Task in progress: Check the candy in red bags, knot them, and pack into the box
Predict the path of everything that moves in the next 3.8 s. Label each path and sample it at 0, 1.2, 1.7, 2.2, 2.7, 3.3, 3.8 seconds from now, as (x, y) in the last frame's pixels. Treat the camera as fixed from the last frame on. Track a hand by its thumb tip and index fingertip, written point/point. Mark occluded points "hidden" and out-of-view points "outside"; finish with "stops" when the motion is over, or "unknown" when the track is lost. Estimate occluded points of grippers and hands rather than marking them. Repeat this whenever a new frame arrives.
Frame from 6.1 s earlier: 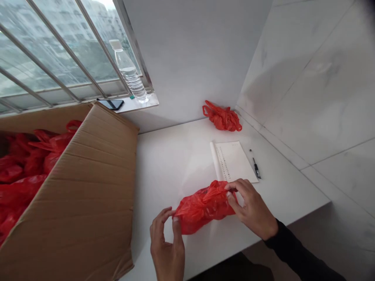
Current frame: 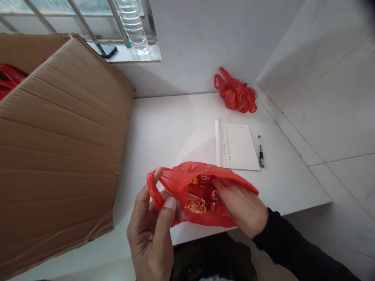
left hand: (171, 199)/(156, 172) (166, 203)/(150, 176) (168, 202)/(155, 177) (171, 203)/(158, 177) (171, 204)/(158, 179) (169, 204)/(154, 178) (164, 209)/(149, 182)
right hand: (223, 194)/(211, 182) (210, 187)/(200, 180) (201, 196)/(194, 178) (228, 194)/(219, 186) (226, 208)/(213, 197) (199, 205)/(194, 196) (211, 211)/(204, 200)

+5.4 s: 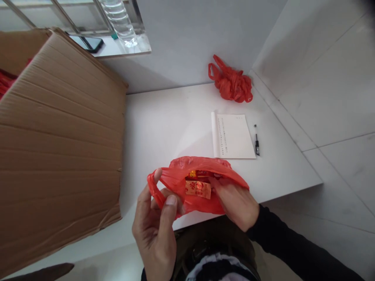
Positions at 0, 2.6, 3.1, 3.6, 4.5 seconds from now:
red plastic bag of candy: (200, 185) (201, 185) (202, 185) (202, 187) (212, 189)
left hand: (170, 196)/(154, 172) (173, 199)/(161, 177) (172, 198)/(160, 176) (172, 200)/(158, 179) (177, 201)/(186, 194)

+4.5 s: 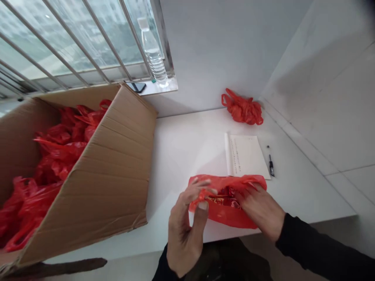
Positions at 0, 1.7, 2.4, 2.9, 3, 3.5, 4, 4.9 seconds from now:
red plastic bag of candy: (227, 201) (166, 219) (171, 218) (173, 215) (171, 216) (182, 215) (189, 212) (187, 202)
left hand: (201, 202)/(209, 196) (163, 224)/(167, 176) (176, 200)/(191, 203) (166, 190)/(178, 180) (165, 189)/(177, 183) (180, 211)/(187, 193) (179, 205)/(185, 188) (164, 213)/(168, 199)
right hand: (247, 198)/(236, 193) (186, 213)/(170, 196) (176, 200)/(163, 187) (184, 198)/(174, 196) (182, 206)/(172, 208) (187, 184)/(182, 190) (190, 186)/(193, 190) (215, 173)/(214, 174)

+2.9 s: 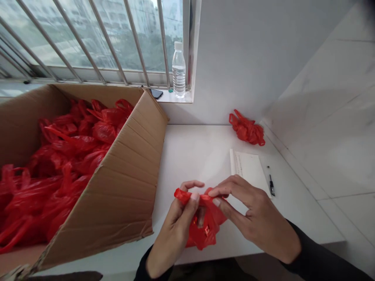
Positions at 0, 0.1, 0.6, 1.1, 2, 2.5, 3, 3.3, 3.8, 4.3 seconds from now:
red plastic bag of candy: (205, 219) (204, 219) (208, 221) (213, 219) (203, 210) (202, 213) (201, 210) (205, 205) (204, 206) (200, 214)
left hand: (196, 194)/(202, 186) (195, 193)/(203, 189) (203, 218)/(215, 199) (200, 212)/(212, 194) (178, 220)/(186, 205) (195, 215)/(195, 194) (192, 210)/(194, 193) (181, 209)/(189, 195) (195, 208)/(194, 189) (192, 211)/(194, 194)
right hand: (218, 203)/(209, 199) (217, 210)/(209, 210) (213, 190)/(204, 196) (213, 193)/(213, 198) (230, 184)/(227, 185) (211, 206)/(203, 196) (213, 204)/(206, 190) (226, 196)/(214, 188) (213, 206)/(209, 190) (210, 216)/(205, 198)

